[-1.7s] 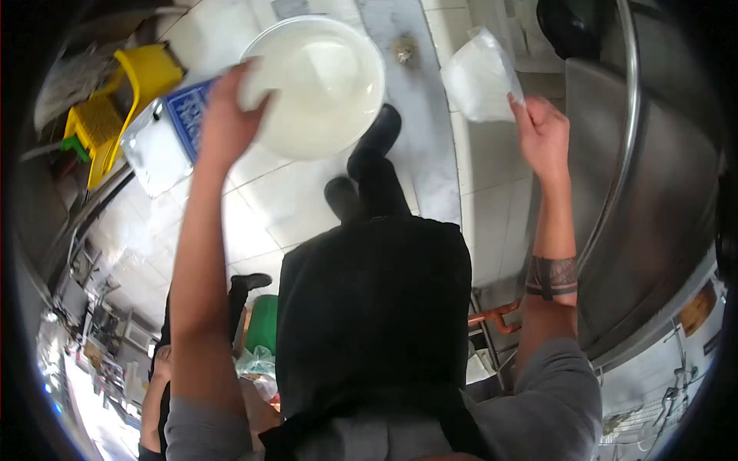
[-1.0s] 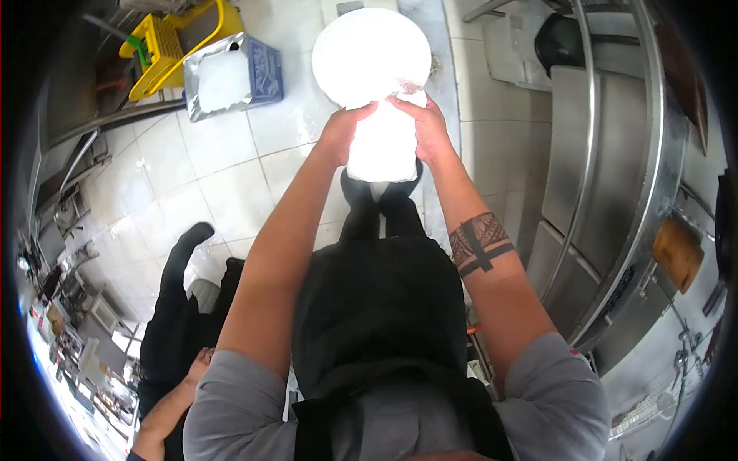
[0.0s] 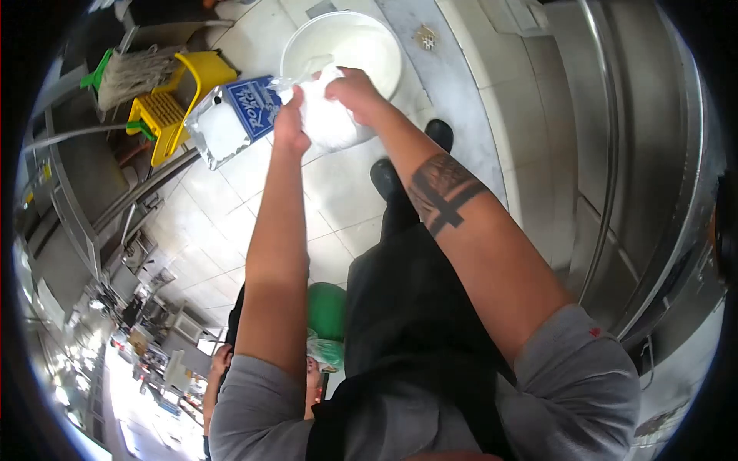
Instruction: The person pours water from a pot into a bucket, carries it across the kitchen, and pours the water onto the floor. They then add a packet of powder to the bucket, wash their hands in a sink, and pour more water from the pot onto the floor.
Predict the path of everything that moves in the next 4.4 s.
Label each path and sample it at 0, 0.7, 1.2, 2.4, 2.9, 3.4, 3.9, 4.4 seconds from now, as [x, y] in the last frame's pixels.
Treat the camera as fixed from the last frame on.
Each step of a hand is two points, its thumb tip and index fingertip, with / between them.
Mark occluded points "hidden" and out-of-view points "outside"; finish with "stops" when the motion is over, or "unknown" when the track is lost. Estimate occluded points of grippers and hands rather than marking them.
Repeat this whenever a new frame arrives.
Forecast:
clear plastic bag of white powder: [327, 115] [320, 85] [314, 91] [319, 92] [315, 91] [317, 107] [296, 113] hidden
left hand: [302, 88]/[317, 86] [309, 54]/[332, 56] [304, 57]/[322, 63] [312, 68]/[316, 63] [296, 77]/[318, 72] [314, 85]/[335, 85] [269, 108]/[285, 92] unknown
right hand: [327, 92]/[318, 79] [327, 82]/[338, 48] [326, 76]/[333, 44] [340, 77]/[332, 60] [340, 81]/[339, 62] [332, 101]/[337, 72] [344, 115]/[335, 99] unknown

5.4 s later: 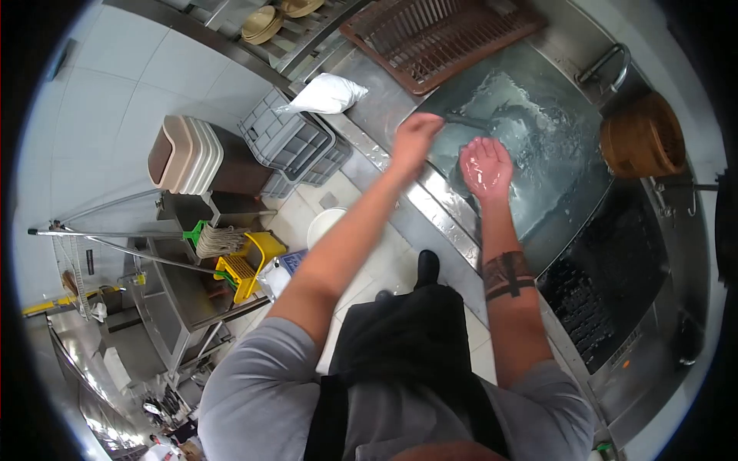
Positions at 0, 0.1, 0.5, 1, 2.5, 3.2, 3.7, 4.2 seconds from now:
steel pot with handle: [510, 124] [510, 124] [510, 124] [510, 124] [580, 123] [641, 125] [593, 129] [604, 117]
left hand: [438, 121]/[441, 122] [465, 118]/[477, 120] [501, 161]/[490, 151] [497, 173]/[488, 176] [517, 193]/[516, 183] [491, 199]/[496, 189] [316, 263]/[318, 254] [305, 440]/[309, 440]
right hand: [494, 142]/[483, 140] [508, 129]/[497, 125] [473, 131]/[470, 134] [499, 118]/[484, 117] [531, 153]/[531, 153] [637, 160]/[625, 132] [608, 171]/[625, 159] [588, 155]/[592, 151]

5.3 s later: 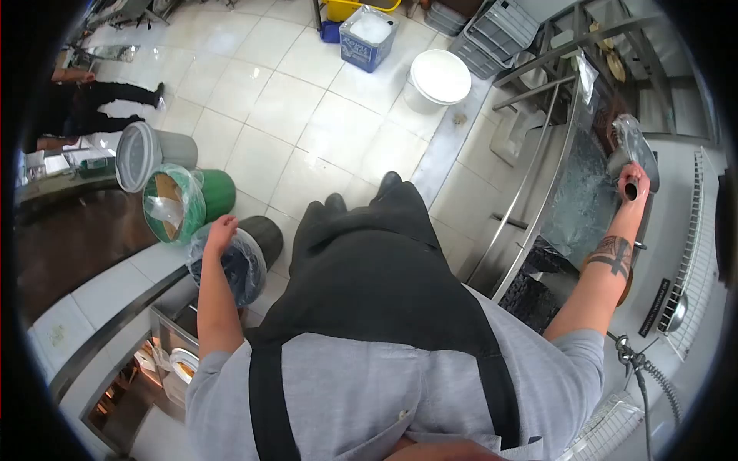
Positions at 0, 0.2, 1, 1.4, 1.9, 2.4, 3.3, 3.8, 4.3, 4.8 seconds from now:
steel pot with handle: [637, 152] [635, 131] [674, 83] [611, 209] [581, 196] [644, 139] [640, 162] [575, 209] [627, 166] [642, 107]
left hand: [236, 219]/[236, 218] [237, 271]/[239, 274] [256, 282]/[257, 282] [266, 290]/[268, 290] [258, 261]/[257, 262] [267, 253]/[266, 253] [270, 270]/[259, 262] [262, 274]/[254, 268] [270, 259]/[265, 253] [280, 288]/[280, 288]
right hand: [638, 165]/[634, 159] [634, 138]/[630, 133] [668, 108]/[673, 111] [596, 224]/[597, 226] [587, 202]/[587, 207] [640, 148]/[642, 154] [624, 176]/[624, 179] [573, 208]/[570, 209] [624, 176]/[626, 184] [632, 118]/[634, 122]

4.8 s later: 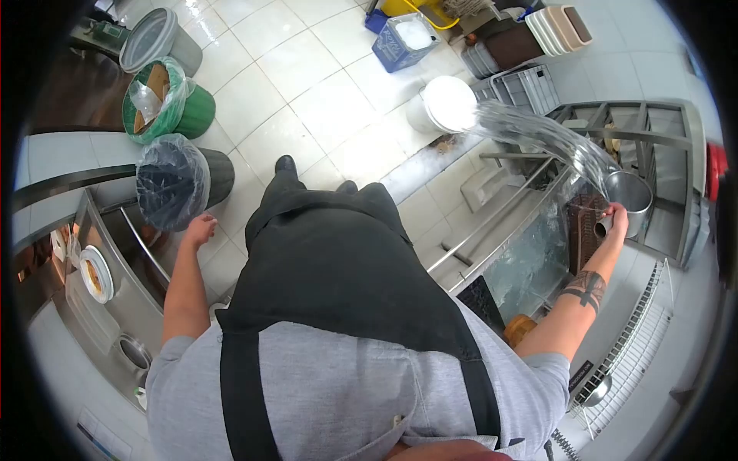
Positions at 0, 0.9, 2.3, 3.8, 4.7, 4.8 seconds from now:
steel pot with handle: [626, 196] [522, 261] [684, 205] [637, 213] [531, 285] [519, 278]
left hand: [216, 221]/[215, 221] [220, 213]/[217, 210] [231, 212]/[230, 206] [231, 206]/[232, 201] [223, 221]/[223, 211] [215, 219]/[214, 207]
right hand: [613, 202]/[614, 205] [509, 258]/[509, 260] [653, 215]/[661, 221] [625, 221]/[627, 228] [514, 283]/[509, 288] [505, 276]/[502, 278]

